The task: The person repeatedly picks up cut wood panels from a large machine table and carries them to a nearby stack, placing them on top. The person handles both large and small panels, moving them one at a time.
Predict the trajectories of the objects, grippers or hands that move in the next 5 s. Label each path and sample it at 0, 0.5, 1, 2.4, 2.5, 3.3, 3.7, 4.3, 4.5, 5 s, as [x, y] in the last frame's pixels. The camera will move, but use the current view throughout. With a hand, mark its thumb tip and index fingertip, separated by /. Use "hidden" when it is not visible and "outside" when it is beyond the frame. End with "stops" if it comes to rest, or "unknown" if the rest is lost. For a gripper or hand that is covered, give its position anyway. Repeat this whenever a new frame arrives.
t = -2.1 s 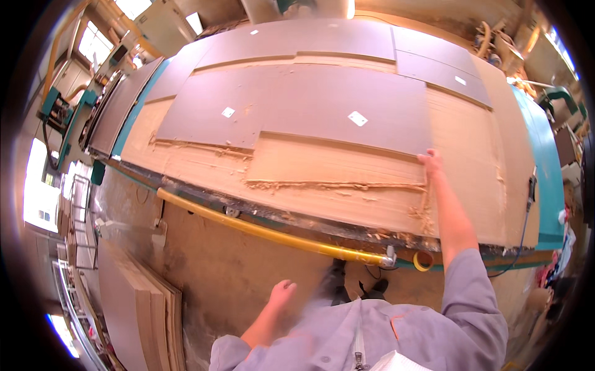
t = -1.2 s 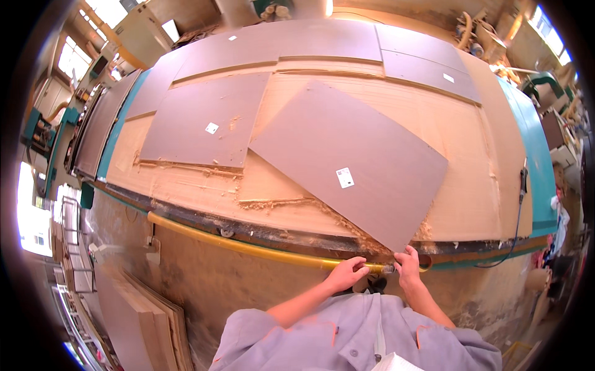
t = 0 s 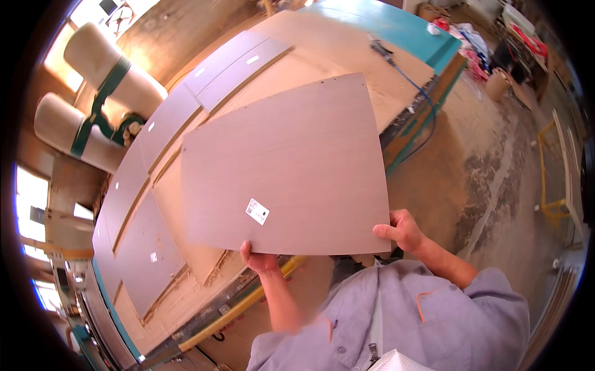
large wide brown wood panel with white label: [284, 172] [493, 131] [542, 164] [581, 177] [582, 177] hidden [582, 186] [581, 201] hidden hidden
left hand: [246, 244]/[245, 223] [400, 211]/[399, 171] [475, 123]/[475, 121] [574, 138]/[573, 142] [575, 138]/[574, 142] unknown
right hand: [376, 229]/[370, 224] [532, 195]/[524, 186] [560, 237]/[558, 231] [570, 259]/[569, 259] [571, 257]/[570, 258] unknown

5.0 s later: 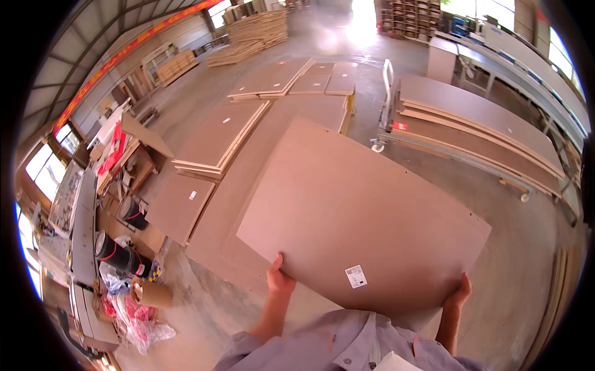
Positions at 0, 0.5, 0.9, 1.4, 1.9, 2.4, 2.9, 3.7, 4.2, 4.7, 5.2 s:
large wide brown wood panel with white label: [358, 223] [350, 160] [323, 149] [292, 271] outside outside [110, 306] [108, 205] [132, 162] [155, 123] [194, 101]
left hand: [278, 257]/[285, 248] [305, 199]/[310, 196] [300, 199]/[302, 197] [331, 350]/[324, 344] outside outside [139, 368]/[142, 361] [98, 248]/[104, 245] [117, 181]/[123, 181] [139, 140]/[146, 138] [183, 109]/[188, 109]
right hand: [465, 276]/[457, 268] [450, 169]/[440, 170] [416, 131]/[408, 134] [335, 187]/[336, 189] [251, 283]/[252, 283] [163, 311]/[164, 312] [122, 268]/[125, 269] [129, 194]/[130, 195] [144, 172]/[146, 171] [166, 130]/[169, 129] [193, 109]/[198, 109]

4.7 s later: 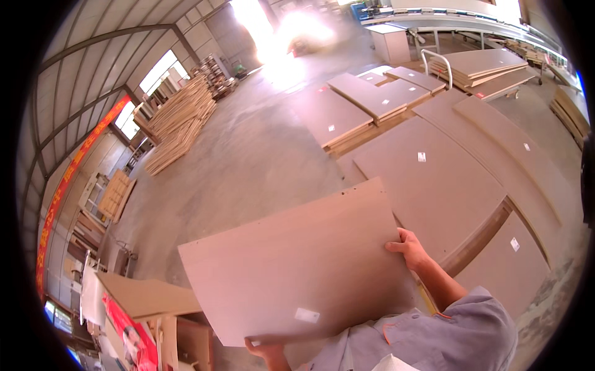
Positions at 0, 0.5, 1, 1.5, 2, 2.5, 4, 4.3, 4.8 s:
large wide brown wood panel with white label: [299, 267] [306, 172] [329, 133] [328, 113] [328, 109] [328, 109] hidden hidden hidden
left hand: [245, 337]/[251, 319] [256, 211]/[266, 207] [293, 145]/[298, 145] [301, 119]/[305, 123] [299, 143]/[299, 154] [326, 143]/[327, 148] [474, 313]/[469, 306] [491, 344]/[487, 338] unknown
right hand: [388, 245]/[384, 239] [363, 174]/[364, 170] [365, 143]/[370, 143] [346, 120]/[352, 122] [365, 149]/[375, 153] [321, 222]/[326, 225] outside unknown

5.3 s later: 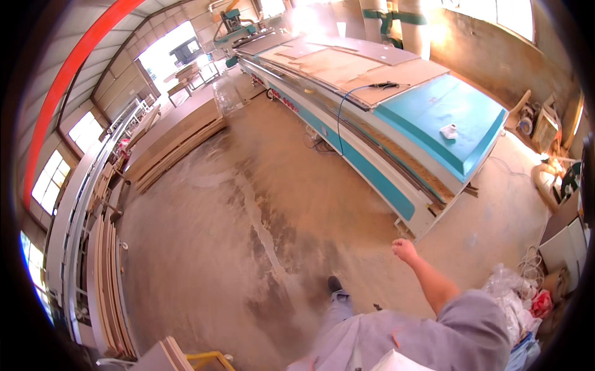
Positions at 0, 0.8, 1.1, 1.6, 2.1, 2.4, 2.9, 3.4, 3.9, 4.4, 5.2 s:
narrow brown wood panel with white label: hidden [377, 54] [377, 54] [377, 54] [377, 54] [379, 53] [354, 65] [347, 68] [349, 67] [345, 66] [345, 64]
medium brown wood panel with drilled holes and label: hidden [389, 48] [389, 48] [389, 48] [389, 48] [389, 48] [389, 48] [394, 53] [387, 49] [390, 62] [370, 56]
left hand: [311, 359]/[310, 362] [268, 224]/[267, 228] [269, 201]/[267, 204] [274, 113]/[274, 115] [281, 127]/[280, 129] [296, 100]/[296, 102] [336, 71]/[334, 68] [335, 74]/[332, 70] [336, 74]/[333, 70] [340, 72]/[339, 67] [356, 64]/[354, 70]
right hand: [394, 251]/[393, 249] [356, 148]/[358, 147] [350, 108]/[352, 108] [371, 91]/[375, 89] [389, 76]/[396, 77] [395, 71]/[399, 72] [377, 66]/[379, 64] [410, 69]/[417, 67] [390, 69]/[393, 65] [409, 67]/[416, 65] [387, 70]/[390, 75]

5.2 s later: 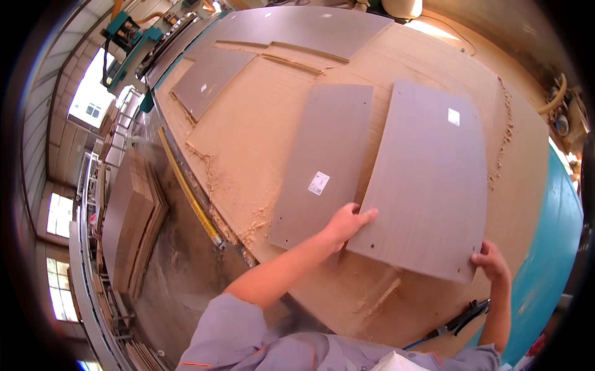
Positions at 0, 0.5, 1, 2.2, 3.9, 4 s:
narrow brown wood panel with white label: [325, 162] [325, 162] [334, 175] hidden hidden hidden
medium brown wood panel with drilled holes and label: [430, 176] [399, 253] [407, 319] outside hidden hidden
left hand: [376, 212]/[365, 209] [313, 224]/[305, 219] [308, 230]/[287, 217] unknown
right hand: [475, 254]/[470, 238] [465, 271]/[454, 257] [458, 359]/[462, 331] outside unknown

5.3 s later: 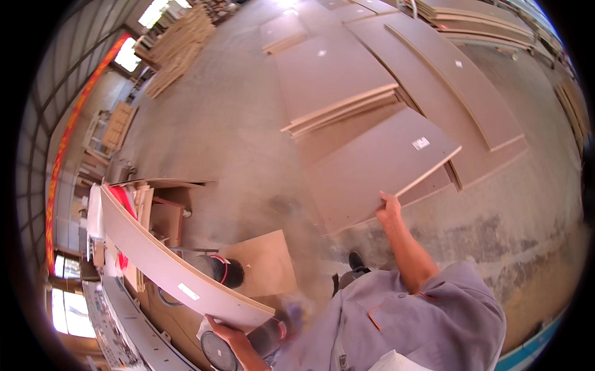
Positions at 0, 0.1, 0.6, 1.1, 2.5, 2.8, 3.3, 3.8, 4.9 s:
narrow brown wood panel with white label: [172, 272] [173, 261] [250, 177] [538, 144] hidden [543, 72] outside outside outside
left hand: [206, 318]/[211, 308] [203, 304]/[210, 295] [255, 242]/[263, 238] [500, 182]/[503, 173] [513, 130]/[511, 133] [503, 97]/[501, 101] [460, 66]/[461, 70] [452, 70]/[453, 72] [447, 42]/[447, 47]
right hand: [382, 195]/[383, 191] [384, 203]/[385, 199] [410, 270]/[413, 257] [507, 267]/[507, 246] [562, 180]/[561, 181] [561, 106]/[559, 105] [492, 20]/[486, 19] outside [392, 16]/[391, 22]

